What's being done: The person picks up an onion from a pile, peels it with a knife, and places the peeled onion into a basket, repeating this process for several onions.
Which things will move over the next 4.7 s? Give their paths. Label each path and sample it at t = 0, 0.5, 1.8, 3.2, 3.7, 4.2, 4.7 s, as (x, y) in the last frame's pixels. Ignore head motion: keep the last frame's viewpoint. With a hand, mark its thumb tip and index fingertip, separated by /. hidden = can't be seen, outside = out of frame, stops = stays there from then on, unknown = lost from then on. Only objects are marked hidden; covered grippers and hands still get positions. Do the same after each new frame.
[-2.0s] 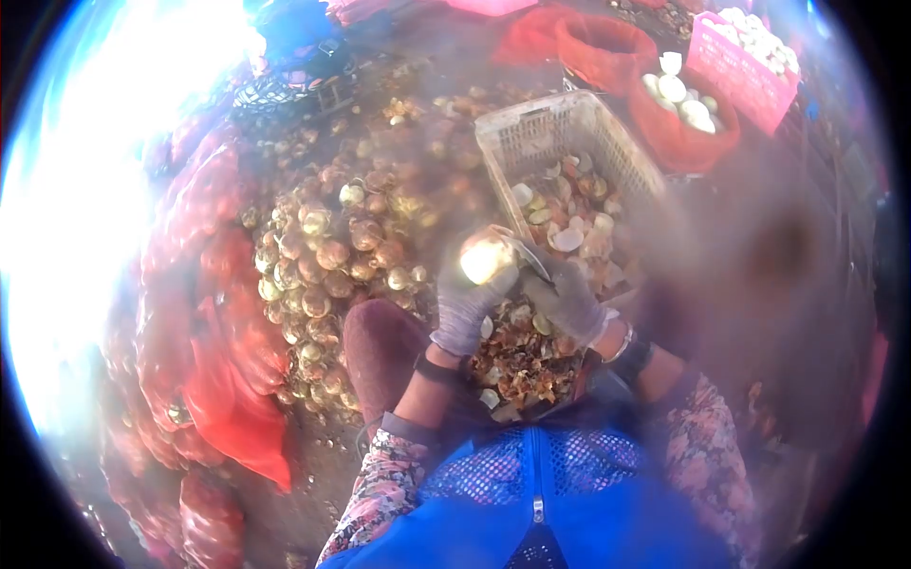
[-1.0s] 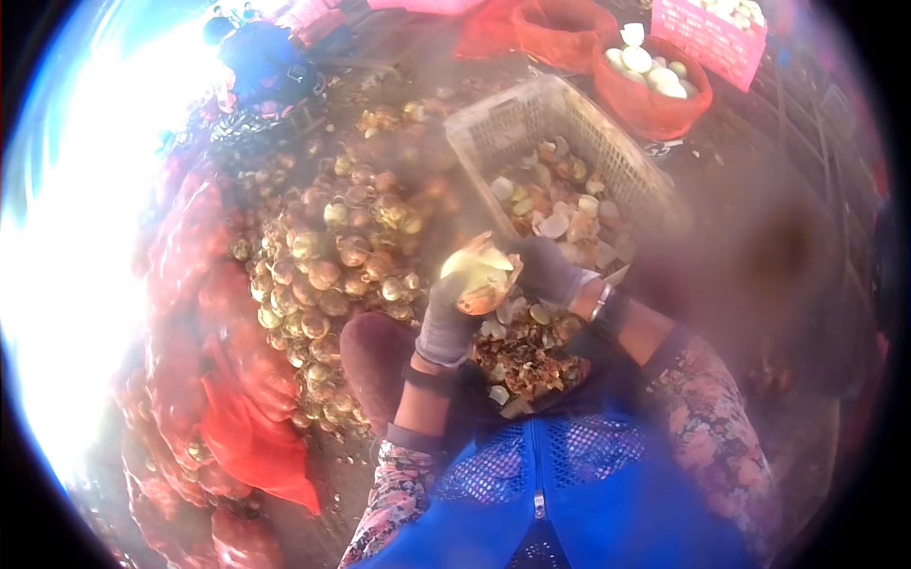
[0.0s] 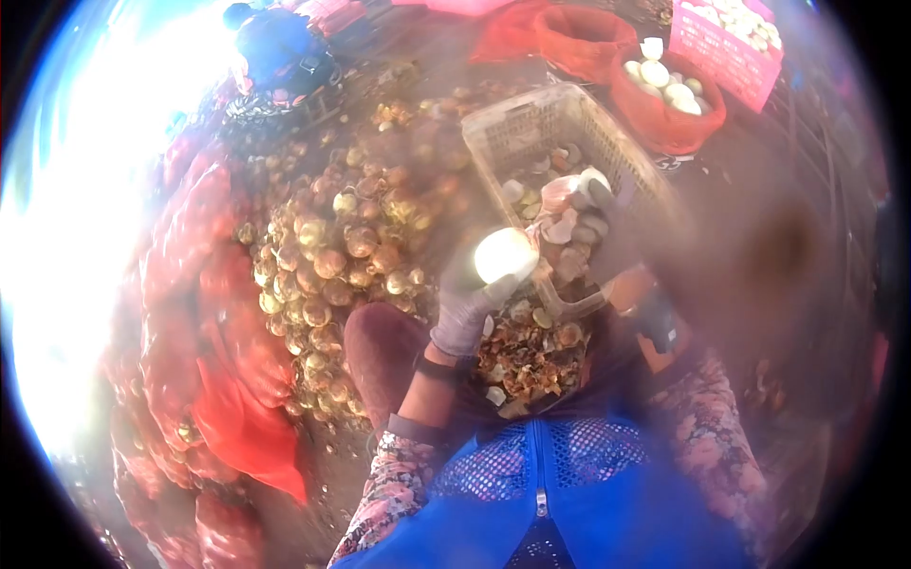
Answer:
curved peeling knife: (599, 195) (527, 266) (573, 196) hidden hidden hidden hidden
left hand: (517, 276)/(502, 233) (514, 269)/(488, 234) (507, 261)/(487, 228) (343, 379)/(331, 374) (347, 401)/(335, 403) (352, 381)/(333, 394) (352, 353)/(337, 350)
right hand: (589, 188)/(562, 192) (522, 265)/(511, 227) (610, 221)/(535, 224) (472, 248)/(461, 248) (455, 265)/(446, 257) (456, 268)/(455, 261) (449, 281)/(443, 270)

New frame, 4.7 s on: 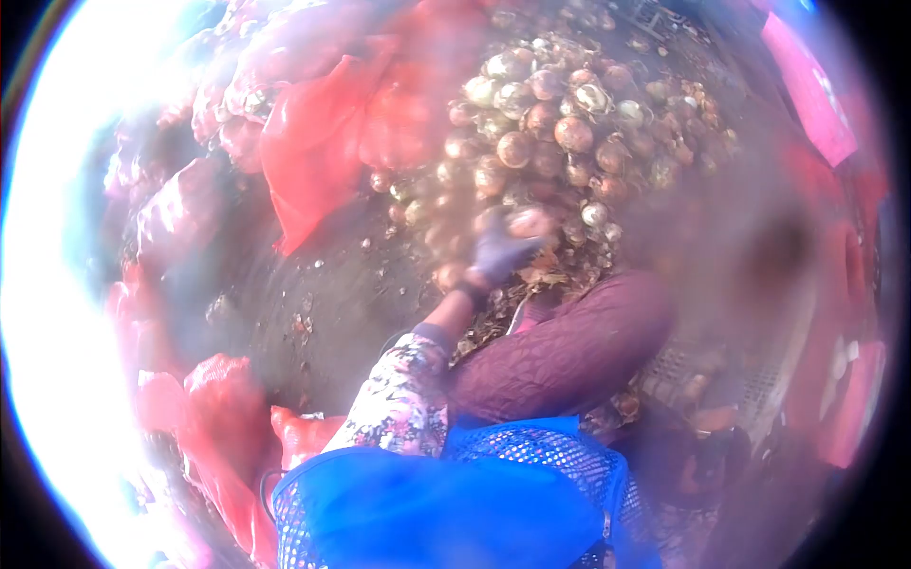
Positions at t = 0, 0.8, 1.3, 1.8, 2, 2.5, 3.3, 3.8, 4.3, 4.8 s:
large onion: (527, 225) (654, 287) (743, 340) (748, 342) (749, 344) (738, 354) (733, 365) (735, 374) (730, 395) (733, 351)
curved peeling knife: hidden hidden hidden (737, 369) (737, 374) (714, 365) hidden hidden (774, 374) (789, 364)
left hand: (547, 235)/(530, 212) (749, 456)/(802, 349) (756, 354)/(759, 326) (749, 385)/(758, 302) (743, 382)/(767, 308) (738, 382)/(751, 320) (738, 382)/(749, 329) (747, 359)/(751, 341) (755, 369)/(741, 374) (741, 361)/(737, 337)
right hand: (711, 318)/(701, 296) (709, 346)/(715, 313) (735, 367)/(757, 339) (723, 379)/(746, 344) (724, 386)/(748, 345) (705, 375)/(719, 343) (710, 360)/(728, 322) (711, 353)/(730, 328) (756, 386)/(736, 377) (754, 366)/(759, 346)

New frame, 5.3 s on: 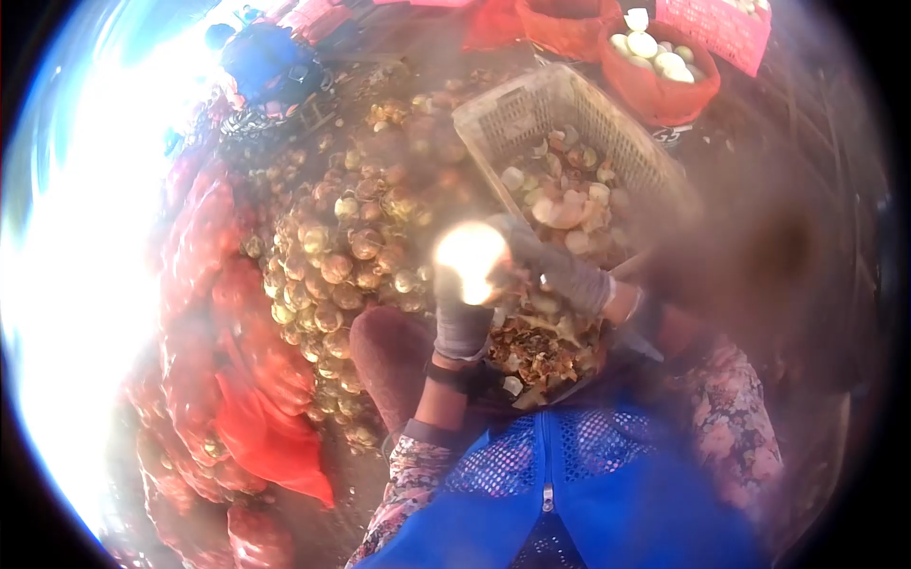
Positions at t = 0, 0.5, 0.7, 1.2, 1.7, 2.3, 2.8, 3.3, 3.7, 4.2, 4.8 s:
large onion: (473, 259) (471, 255) (465, 257) (476, 265) (477, 283) (506, 284) (470, 262) (487, 271) (478, 272) (490, 267) (470, 265)
curved peeling knife: (546, 211) (526, 259) (521, 266) hidden hidden (548, 191) (550, 177) (539, 200) (531, 216) (527, 229) (509, 258)
left hand: (446, 260)/(476, 241) (501, 268)/(458, 225) (492, 267)/(457, 228) (509, 271)/(455, 233) (437, 275)/(471, 242) (495, 274)/(509, 254) (468, 290)/(461, 229) (510, 294)/(466, 229) (502, 312)/(460, 218) (492, 298)/(447, 223) (501, 271)/(459, 238)
right hand: (512, 267)/(487, 234) (518, 273)/(497, 225) (520, 274)/(500, 231) (510, 271)/(484, 233) (508, 270)/(488, 257) (524, 221)/(517, 203) (555, 240)/(510, 217) (505, 288)/(490, 232) (523, 253)/(513, 233) (520, 258)/(501, 223) (511, 273)/(499, 229)

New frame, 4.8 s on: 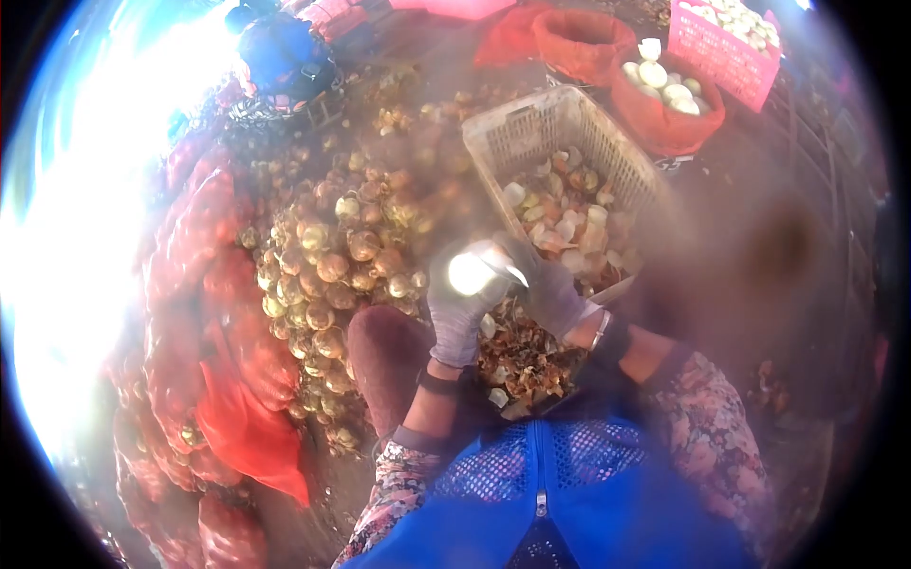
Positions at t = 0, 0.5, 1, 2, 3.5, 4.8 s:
large onion: (474, 272) (481, 275) (484, 278) (471, 268) (444, 259) (475, 264)
curved peeling knife: (510, 269) (523, 226) (522, 230) (519, 236) (564, 195) hidden
left hand: (504, 280)/(465, 245) (516, 285)/(469, 247) (514, 283)/(469, 249) (482, 280)/(453, 245) (460, 262)/(454, 240) (498, 278)/(466, 249)
right hand: (510, 284)/(502, 241) (513, 263)/(503, 223) (504, 270)/(485, 238) (502, 272)/(494, 255) (563, 243)/(552, 215) (503, 265)/(486, 236)

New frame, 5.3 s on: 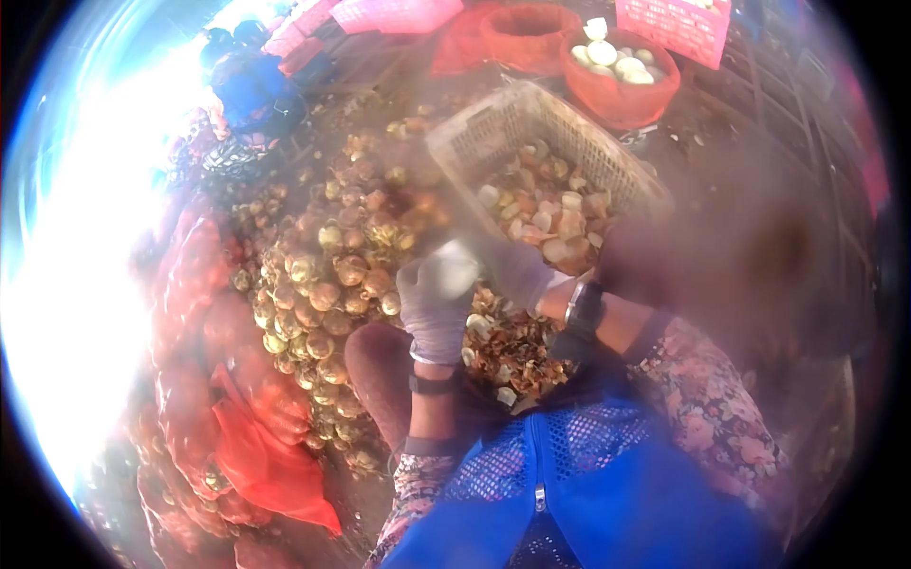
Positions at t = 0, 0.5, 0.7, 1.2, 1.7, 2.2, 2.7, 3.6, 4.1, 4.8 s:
large onion: (451, 270) (470, 270) (445, 268) (444, 268) (427, 264) (448, 268) (456, 273) (439, 264) (434, 268) (426, 258)
curved peeling knife: hidden hidden hidden hidden (498, 208) (486, 224) (485, 235) (506, 205) (482, 248) (485, 259)
left hand: (477, 277)/(439, 258) (486, 279)/(452, 262) (467, 273)/(430, 263) (477, 269)/(433, 260) (438, 271)/(416, 251) (465, 274)/(438, 252) (451, 274)/(449, 260) (426, 269)/(440, 249) (411, 278)/(436, 255) (440, 267)/(422, 247)
right hand: (489, 272)/(466, 245) (501, 266)/(487, 243) (496, 245)/(485, 223) (455, 273)/(447, 241) (479, 240)/(468, 227) (464, 260)/(466, 237) (478, 259)/(470, 229) (517, 226)/(490, 220) (475, 277)/(466, 249) (486, 274)/(475, 250)

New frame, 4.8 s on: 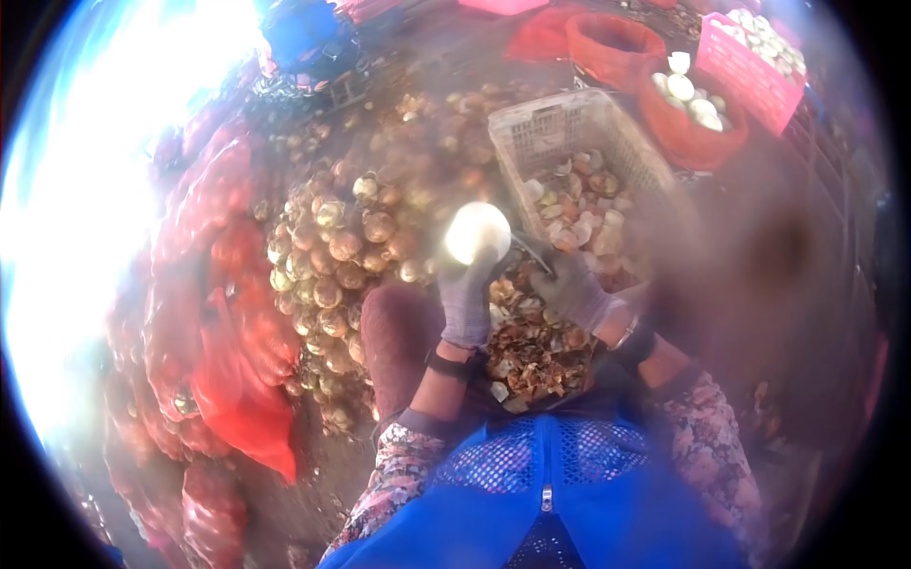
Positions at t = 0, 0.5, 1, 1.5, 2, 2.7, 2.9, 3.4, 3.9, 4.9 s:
large onion: (477, 236) (486, 238) (517, 245) (515, 217) (501, 244) (504, 249) (472, 245) (517, 263) (591, 234) (618, 25)
curved peeling knife: (532, 253) (533, 265) (541, 261) (543, 245) (539, 250) (531, 260) (529, 263) (573, 231) (612, 202) hidden
left hand: (491, 249)/(475, 223) (495, 251)/(472, 224) (511, 254)/(511, 236) (486, 258)/(494, 244) (489, 250)/(486, 230) (480, 245)/(509, 238) (457, 244)/(492, 238) (531, 272)/(512, 237) (541, 273)/(555, 244) (487, 240)/(513, 235)
right hand: (529, 268)/(524, 242) (530, 279)/(514, 256) (531, 270)/(528, 253) (521, 260)/(516, 262) (527, 273)/(533, 272) (518, 287)/(498, 252) (527, 272)/(521, 220) (536, 285)/(525, 223) (610, 252)/(588, 230) (525, 255)/(512, 210)

